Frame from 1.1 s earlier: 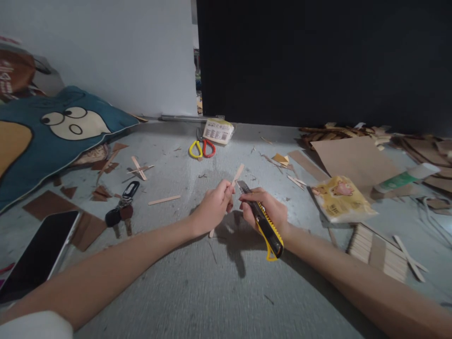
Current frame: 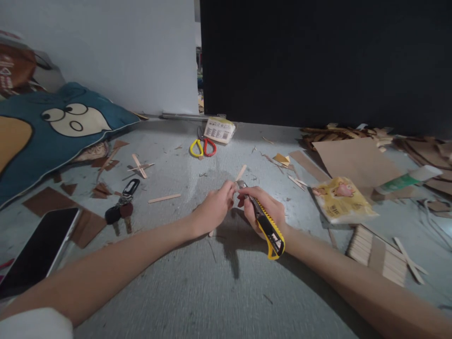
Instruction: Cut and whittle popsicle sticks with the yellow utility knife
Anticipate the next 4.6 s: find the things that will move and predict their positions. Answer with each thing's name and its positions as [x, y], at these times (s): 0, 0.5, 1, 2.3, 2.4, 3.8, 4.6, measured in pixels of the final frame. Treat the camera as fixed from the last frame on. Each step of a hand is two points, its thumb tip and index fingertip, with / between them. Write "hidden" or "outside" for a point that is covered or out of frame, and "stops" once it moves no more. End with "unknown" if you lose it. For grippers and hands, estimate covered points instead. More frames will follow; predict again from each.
yellow and black utility knife: [265, 222] [268, 220] [266, 225] [260, 220] [260, 223] [269, 200] [275, 199]
left hand: [233, 191]/[234, 198] [232, 189]/[234, 196] [232, 187]/[233, 194] [232, 189]/[231, 196] [232, 192]/[231, 197] [230, 181]/[230, 192] [233, 182]/[231, 192]
right hand: [246, 200]/[238, 195] [247, 199]/[240, 202] [247, 200]/[239, 202] [242, 199]/[236, 203] [242, 200]/[236, 204] [245, 184]/[238, 185] [248, 183]/[243, 183]

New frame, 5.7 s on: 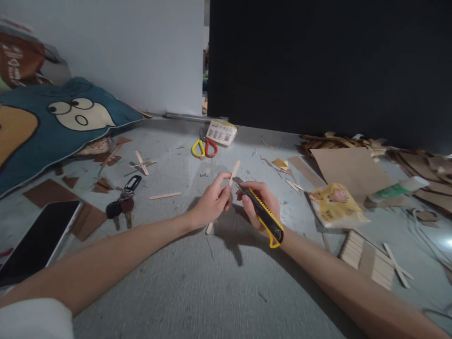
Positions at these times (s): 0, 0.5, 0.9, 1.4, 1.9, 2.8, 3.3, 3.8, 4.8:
yellow and black utility knife: [263, 215] [272, 203] [270, 202] [279, 208] [252, 212] [248, 208] [245, 207] [252, 212] [260, 211]
cut wooden popsicle stick: [233, 174] [233, 176] [232, 176] [230, 176] [241, 184] [241, 183] [239, 182] [233, 176] [225, 174]
left hand: [236, 184]/[235, 183] [235, 182]/[234, 185] [233, 183]/[232, 186] [233, 182]/[233, 184] [238, 195]/[239, 195] [239, 192]/[238, 196] [237, 192]/[236, 195] [235, 183]/[230, 187] [227, 181]/[229, 190]
right hand: [241, 198]/[241, 187] [250, 188]/[244, 184] [249, 187]/[243, 182] [256, 188]/[249, 185] [243, 189]/[238, 190] [238, 189]/[237, 194] [237, 188]/[237, 192] [236, 192]/[236, 195] [247, 201]/[241, 190]

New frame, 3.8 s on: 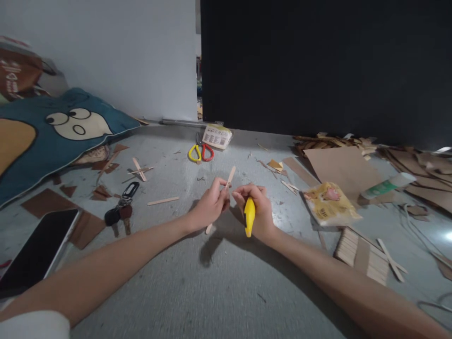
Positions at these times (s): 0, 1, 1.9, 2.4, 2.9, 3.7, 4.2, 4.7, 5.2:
left hand: [232, 186]/[228, 190] [224, 184]/[226, 193] [227, 187]/[226, 196] [225, 196]/[224, 198] [225, 196]/[227, 198] [225, 197]/[224, 198] [225, 194]/[225, 199] [226, 193]/[226, 199] [232, 191]/[227, 200]
right hand: [233, 195]/[234, 197] [244, 203]/[237, 192] [239, 203]/[234, 190] [234, 204]/[231, 196] [232, 204]/[229, 198] [232, 201]/[231, 197] [228, 201]/[231, 198] [233, 200]/[234, 198] [238, 203]/[229, 196]

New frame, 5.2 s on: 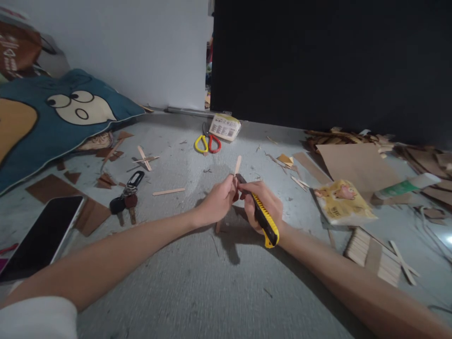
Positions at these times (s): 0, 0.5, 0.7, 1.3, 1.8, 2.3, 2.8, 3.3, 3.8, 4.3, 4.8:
yellow and black utility knife: [262, 216] [261, 217] [260, 219] [263, 216] [263, 217] [258, 216] [257, 219] [276, 248] [261, 214] stops
left hand: [239, 184]/[234, 193] [239, 177]/[236, 190] [238, 179]/[235, 192] [237, 185]/[234, 193] [233, 194]/[237, 197] [231, 194]/[235, 196] [232, 198]/[235, 197] [234, 186]/[234, 191] [238, 191]/[235, 193] [236, 190]/[236, 195] [233, 192]/[235, 195]
right hand: [246, 196]/[237, 189] [248, 198]/[238, 195] [247, 200]/[239, 196] [246, 198]/[241, 185] [245, 196]/[245, 187] [242, 199]/[238, 191] [245, 198]/[238, 188] [254, 214]/[246, 199] [246, 196]/[242, 185] stops

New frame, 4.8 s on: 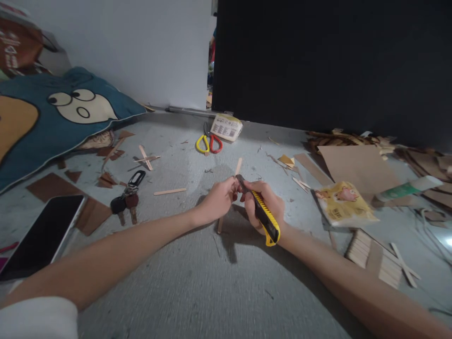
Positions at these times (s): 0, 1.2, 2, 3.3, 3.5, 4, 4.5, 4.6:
left hand: [234, 192]/[237, 195] [243, 188]/[236, 193] [241, 188]/[234, 189] [233, 196]/[233, 196] [233, 195]/[234, 196] [233, 195]/[233, 195] [234, 198]/[234, 197] [238, 193]/[235, 195]
right hand: [247, 195]/[242, 187] [243, 192]/[242, 185] [244, 198]/[241, 186] [242, 199]/[242, 188] [242, 199]/[241, 189] [238, 201]/[237, 189] [245, 198]/[241, 189] [241, 198]/[237, 189]

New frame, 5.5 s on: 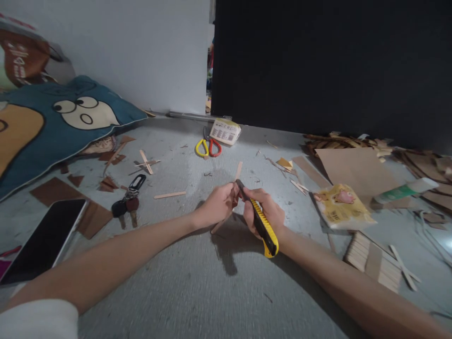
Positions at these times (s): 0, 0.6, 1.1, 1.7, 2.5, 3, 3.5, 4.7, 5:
yellow and black utility knife: [261, 222] [255, 219] [262, 213] [259, 197] [261, 193] [248, 202] [274, 188] [266, 184] [265, 186]
cut wooden popsicle stick: [238, 173] [233, 172] [231, 172] [236, 173] [239, 176] [237, 181] [235, 186] [233, 193] [233, 193]
wooden popsicle stick: [220, 224] [220, 224] [220, 224] [220, 224] [220, 224] [218, 246] [220, 244] [218, 255] [217, 256]
left hand: [238, 199]/[235, 200] [240, 184]/[235, 193] [240, 180]/[236, 191] [243, 182]/[238, 195] [234, 188]/[233, 200] [231, 204]/[234, 186] [233, 211]/[240, 197] [235, 217]/[242, 201] [235, 217]/[243, 202]
right hand: [243, 201]/[241, 191] [242, 206]/[238, 194] [247, 196]/[248, 184] [236, 193]/[249, 188] [238, 192]/[249, 186] [244, 202]/[241, 197] [255, 180]/[256, 180] [251, 185]/[247, 186] [251, 186]/[248, 185]

